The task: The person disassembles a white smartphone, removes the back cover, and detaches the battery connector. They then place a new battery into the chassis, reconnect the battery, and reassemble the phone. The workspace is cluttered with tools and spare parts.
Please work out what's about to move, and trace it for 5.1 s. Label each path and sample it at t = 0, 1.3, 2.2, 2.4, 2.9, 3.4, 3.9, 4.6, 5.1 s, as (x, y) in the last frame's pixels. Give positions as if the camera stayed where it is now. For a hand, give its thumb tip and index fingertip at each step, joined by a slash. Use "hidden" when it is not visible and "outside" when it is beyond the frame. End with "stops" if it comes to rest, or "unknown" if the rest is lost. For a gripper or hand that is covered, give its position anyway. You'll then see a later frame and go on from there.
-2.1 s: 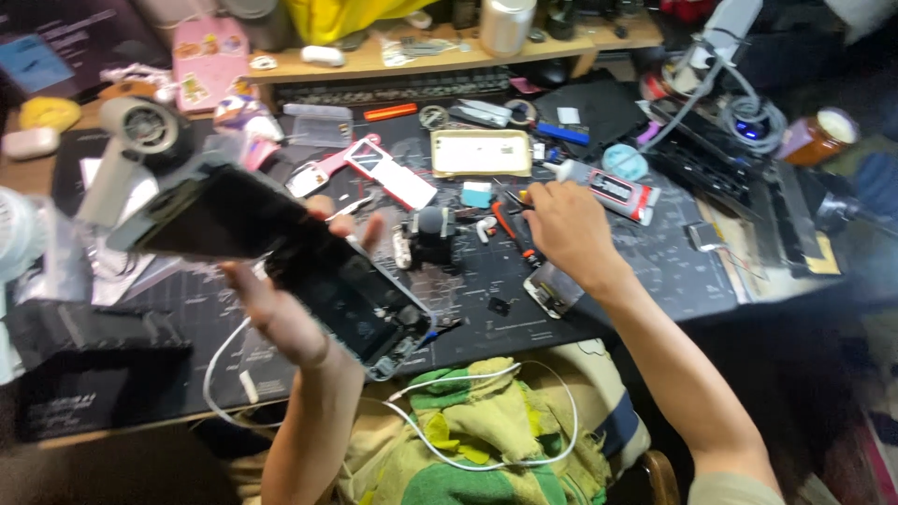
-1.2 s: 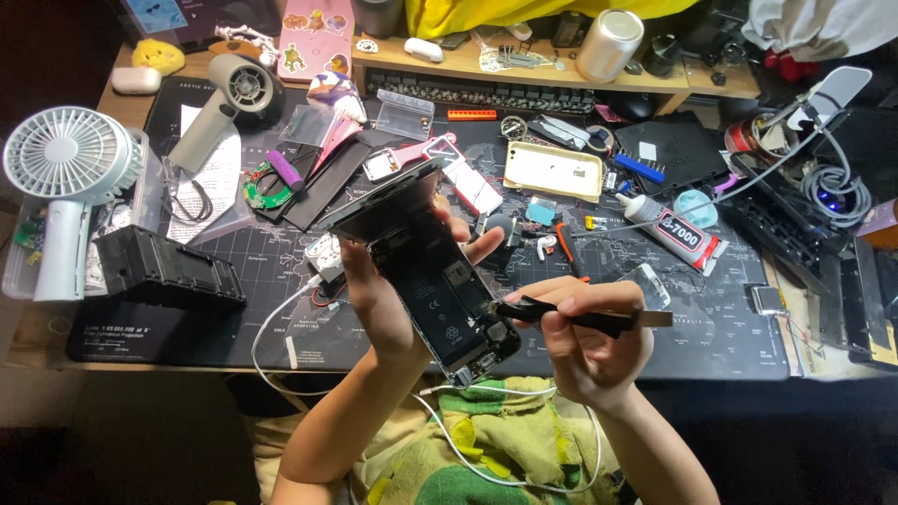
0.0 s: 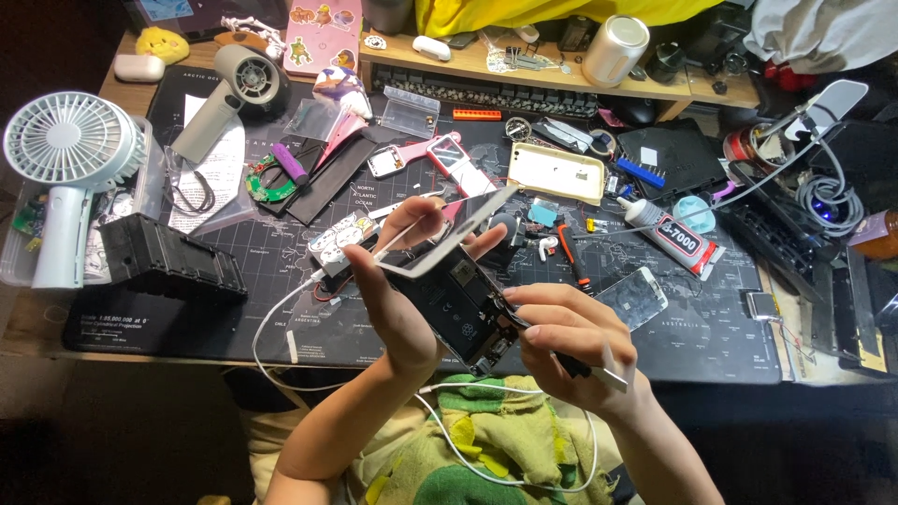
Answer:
white smartphone: (452, 297) (452, 286) (446, 269) (448, 267) (442, 265) (442, 271) (449, 268) (443, 257) (431, 264)
black tweezers: (564, 355) (532, 322) hidden hidden (537, 333) (693, 338) (720, 325) (671, 281) (634, 248)
old black phone battery: (446, 311) (443, 297) (444, 282) (450, 278) (489, 270) (649, 268) (697, 283) hidden hidden
left hand: (351, 252)/(429, 213) (356, 238)/(437, 203) (350, 241)/(428, 196) (352, 239)/(417, 193) (339, 224)/(406, 176) (334, 226)/(407, 187) (354, 215)/(413, 158) (354, 203)/(412, 163) (341, 214)/(392, 156)
right hand: (526, 344)/(536, 338) (552, 339)/(529, 334) (528, 315)/(516, 293) (496, 316)/(512, 263) (520, 281)/(511, 276) (676, 297)/(691, 274) (719, 318)/(718, 293) (618, 212)/(612, 195) (576, 126)/(593, 155)

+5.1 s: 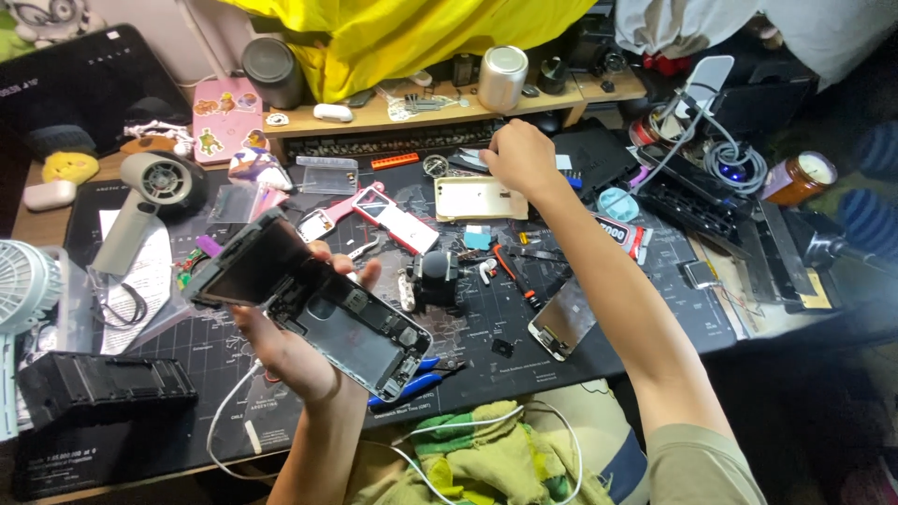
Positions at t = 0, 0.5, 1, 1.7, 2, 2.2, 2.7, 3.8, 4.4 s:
white smartphone: (348, 325) (363, 325) (370, 327) (364, 322) (353, 320) (350, 323) (353, 320) stops
new black phone battery: (474, 160) (484, 148) (471, 255) (385, 326) (351, 335) (348, 335) (351, 333) (350, 326) (353, 324)
left hand: (240, 305)/(287, 233) (253, 297)/(316, 230) (258, 295)/(323, 246) (237, 334)/(300, 269) (238, 335)/(300, 270) (236, 334)/(300, 268) (243, 328)/(304, 268) (246, 318)/(305, 259) (245, 314)/(308, 258)
right hand: (482, 150)/(504, 173) (504, 135)/(508, 131) (468, 238)/(472, 204) (416, 337)/(412, 316) (385, 362)/(390, 337) (387, 348)/(389, 328) (400, 352)/(383, 306) (400, 335)/(395, 313) (408, 342)/(400, 308)

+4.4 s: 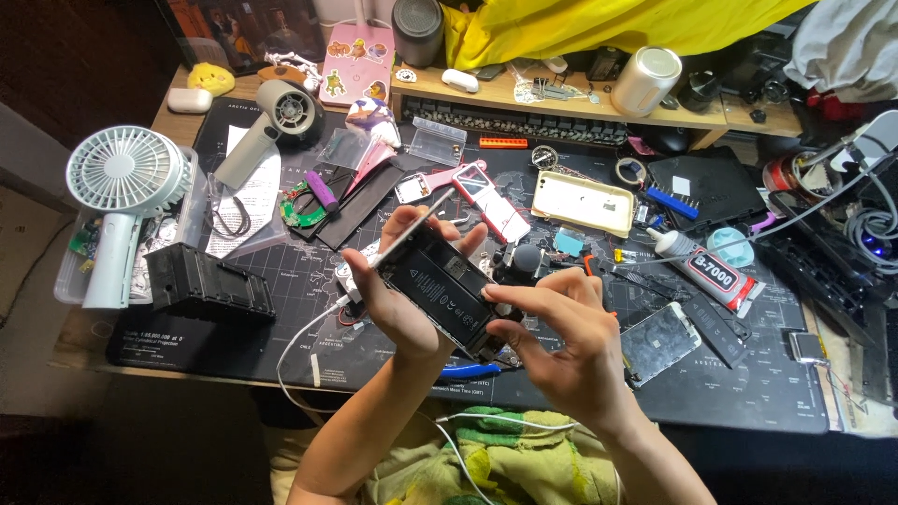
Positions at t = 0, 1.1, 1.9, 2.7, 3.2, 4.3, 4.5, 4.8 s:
new black phone battery: (439, 295) (438, 296) (436, 303) (430, 306) (428, 300) (422, 306) (421, 302) (430, 306)
left hand: (346, 256)/(415, 217) (349, 251)/(410, 212) (355, 248)/(436, 215) (363, 239)/(435, 215) (364, 251)/(426, 207) (370, 237)/(433, 200) (368, 236)/(431, 201) (356, 241)/(434, 215)
right hand: (488, 327)/(491, 292) (468, 342)/(488, 307) (467, 345)/(485, 298) (465, 353)/(465, 307) (466, 347)/(471, 336) (454, 349)/(456, 349) (456, 343)/(458, 345) (460, 342)/(470, 336)

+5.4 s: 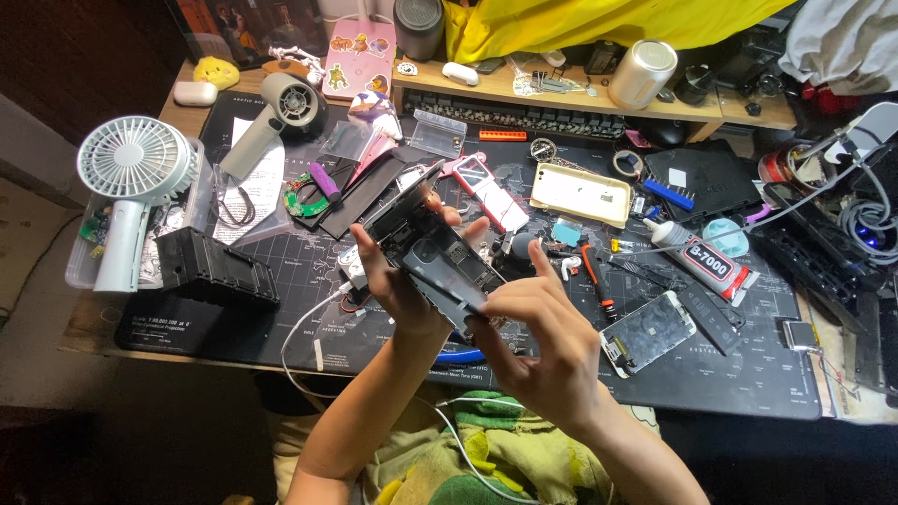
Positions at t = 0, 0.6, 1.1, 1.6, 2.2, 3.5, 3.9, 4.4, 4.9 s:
new black phone battery: (438, 296) (424, 288) (420, 292) (428, 282) (434, 278) (443, 275) (440, 271) stops
left hand: (355, 231)/(424, 198) (356, 233)/(423, 195) (357, 226)/(432, 204) (367, 227)/(426, 192) (352, 231)/(418, 187) (365, 226)/(427, 190) stops
right hand: (476, 317)/(482, 312) (462, 322)/(461, 323) (449, 332)/(446, 330) (456, 317)/(461, 313) (475, 288)/(484, 285) (480, 313)/(494, 306) (483, 321)/(484, 300) (475, 328)/(486, 305) (466, 292)/(462, 249)

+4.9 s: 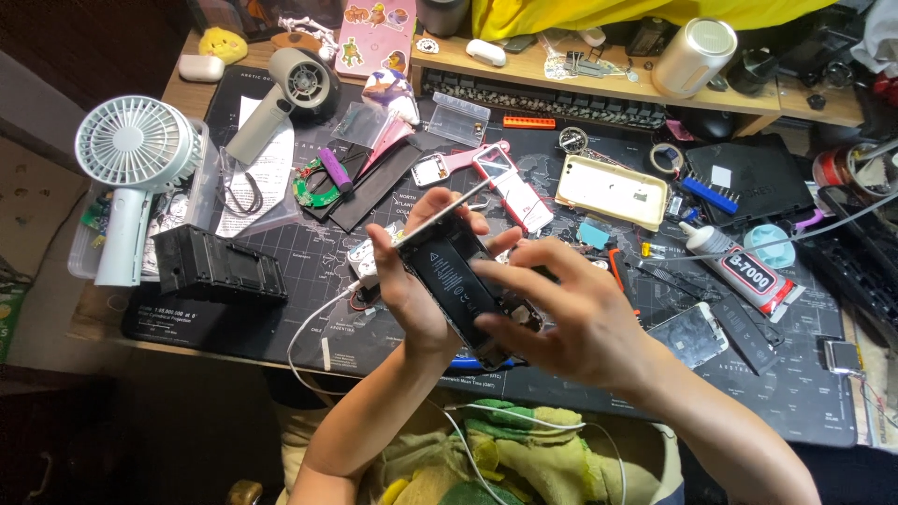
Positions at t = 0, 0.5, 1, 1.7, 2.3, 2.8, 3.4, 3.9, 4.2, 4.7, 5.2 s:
white smartphone: (456, 283) (452, 283) (461, 289) (457, 289) (459, 281) (465, 272) (472, 282) (467, 279) (481, 283) (500, 295) (513, 305)
new black phone battery: (452, 286) (444, 290) (457, 294) (454, 295) (464, 301) (468, 297) (474, 301) (466, 290) (476, 292) (489, 299) hidden
left hand: (372, 229)/(450, 194) (369, 231)/(441, 203) (372, 230)/(449, 204) (372, 231)/(443, 202) (373, 240)/(441, 204) (378, 233)/(448, 195) (376, 231)/(453, 195) (364, 233)/(441, 189) (403, 217)/(476, 199) (449, 211)/(521, 218) (466, 234)/(517, 244)
right hand: (481, 313)/(479, 267) (470, 318)/(446, 280) (511, 287)/(506, 276) (500, 301)/(499, 294) (499, 294)/(502, 298) (503, 289)/(494, 291) (506, 291)/(501, 281) (520, 289)/(519, 232) (547, 288)/(619, 177) (560, 268)/(644, 214) (572, 314)/(571, 322)

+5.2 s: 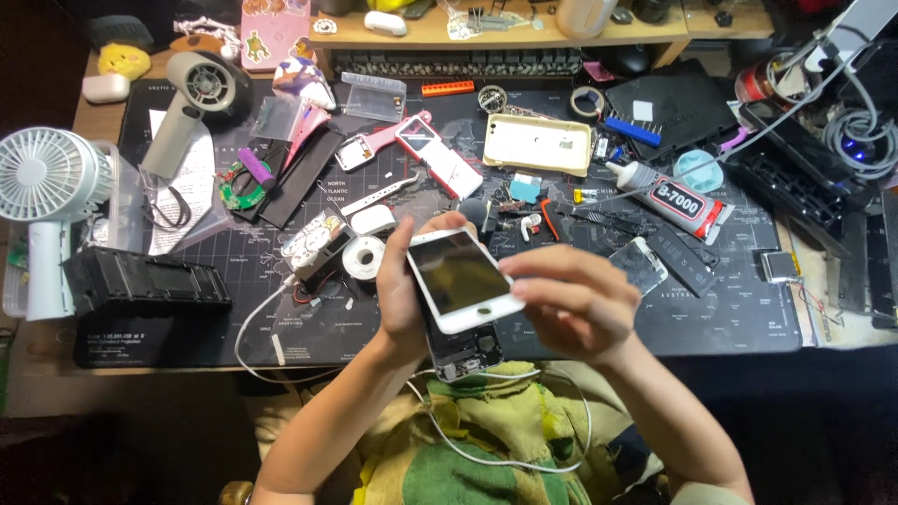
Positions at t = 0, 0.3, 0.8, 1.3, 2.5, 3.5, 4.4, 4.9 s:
white smartphone: (459, 288) (444, 288) (444, 290) (438, 290) (435, 286) (464, 280) (474, 267) (475, 282)
new black phone battery: hidden hidden hidden hidden hidden (547, 220) (545, 177) (503, 141)
left hand: (406, 224)/(461, 225) (391, 236)/(428, 231) (367, 250)/(404, 233) (354, 257)/(396, 235) (357, 246)/(396, 230) (403, 255)/(426, 225) (441, 264)/(443, 216) (448, 280)/(452, 238)
right hand: (511, 287)/(511, 296) (504, 318)/(516, 302) (472, 295)/(485, 298) (474, 297)/(473, 293) (467, 301)/(462, 266) (560, 254)/(561, 247) (572, 207)/(583, 181) (546, 157)/(560, 114)

